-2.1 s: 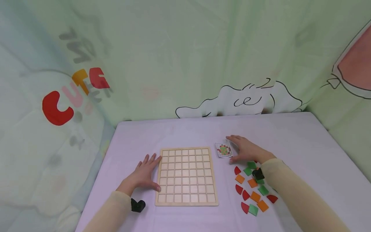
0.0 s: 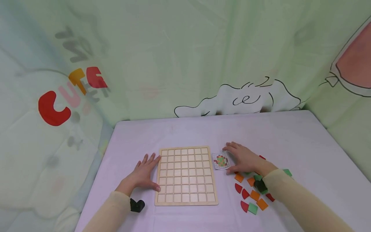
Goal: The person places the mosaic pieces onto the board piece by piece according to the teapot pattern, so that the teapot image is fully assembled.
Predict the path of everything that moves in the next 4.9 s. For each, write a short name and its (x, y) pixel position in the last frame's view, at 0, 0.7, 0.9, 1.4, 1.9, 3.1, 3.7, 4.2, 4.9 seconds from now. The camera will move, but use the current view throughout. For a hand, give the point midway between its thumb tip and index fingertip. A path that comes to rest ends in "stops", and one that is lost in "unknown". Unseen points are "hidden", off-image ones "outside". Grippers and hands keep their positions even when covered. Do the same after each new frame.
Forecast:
blue semicircle piece: (243, 156) (243, 156) (243, 156) (243, 156) (244, 156) (244, 153) (241, 150) (237, 146) (216, 141)
right hand: (232, 160) (233, 158) (237, 155) (252, 152) (250, 158) (251, 157) (249, 151) (245, 147) (225, 143)

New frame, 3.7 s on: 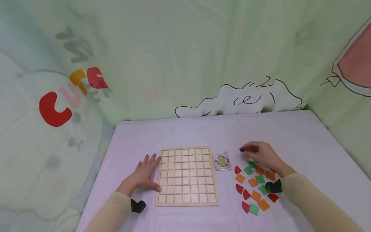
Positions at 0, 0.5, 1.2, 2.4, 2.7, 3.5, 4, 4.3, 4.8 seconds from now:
blue semicircle piece: (242, 150) (238, 146) (217, 142) (187, 149) (185, 151) stops
right hand: (250, 152) (246, 147) (226, 143) (196, 150) stops

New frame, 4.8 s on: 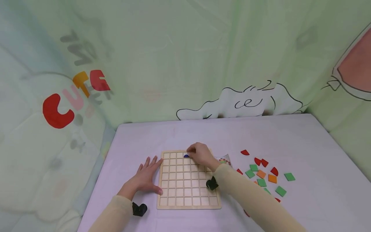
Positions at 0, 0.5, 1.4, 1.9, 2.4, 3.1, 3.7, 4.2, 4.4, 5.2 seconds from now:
red quarter-circle piece: (245, 152) (245, 152) (245, 152) (245, 152) (245, 153) (242, 155) (240, 153) (225, 149) (217, 150) (194, 154)
right hand: (196, 152) (210, 142) (249, 148) (252, 152) (253, 154) (248, 155) (247, 153) (233, 150) (226, 151) (202, 155)

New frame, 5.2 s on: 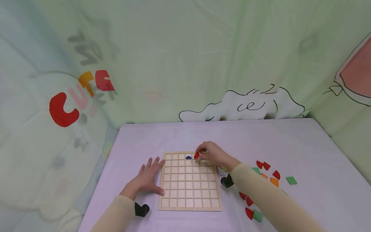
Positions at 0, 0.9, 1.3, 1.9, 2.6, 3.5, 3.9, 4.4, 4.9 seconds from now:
red quarter-circle piece: (197, 155) (183, 161) stops
right hand: (205, 156) (192, 162) (191, 164) (190, 163) (193, 157) (243, 146) (266, 152) (283, 166) (284, 174)

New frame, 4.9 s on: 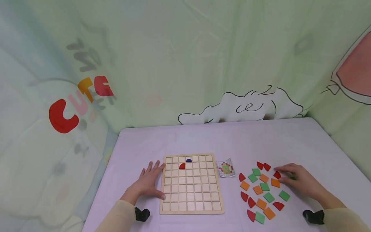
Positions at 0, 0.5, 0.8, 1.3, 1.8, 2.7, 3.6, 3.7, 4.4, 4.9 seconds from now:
red quarter-circle piece: (277, 175) (278, 174) (278, 175) (274, 166) (246, 158) (238, 158) (242, 164) stops
right hand: (284, 174) (285, 175) (286, 175) (280, 166) (253, 158) (245, 158) (272, 176) stops

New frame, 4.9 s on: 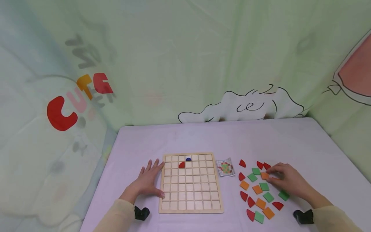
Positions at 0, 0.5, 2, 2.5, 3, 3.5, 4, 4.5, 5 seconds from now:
orange square piece: (265, 176) (256, 167) (195, 160) (191, 163) stops
right hand: (274, 177) (265, 169) (205, 160) (200, 164) (199, 164) (198, 165) (199, 163) (215, 154) (243, 151)

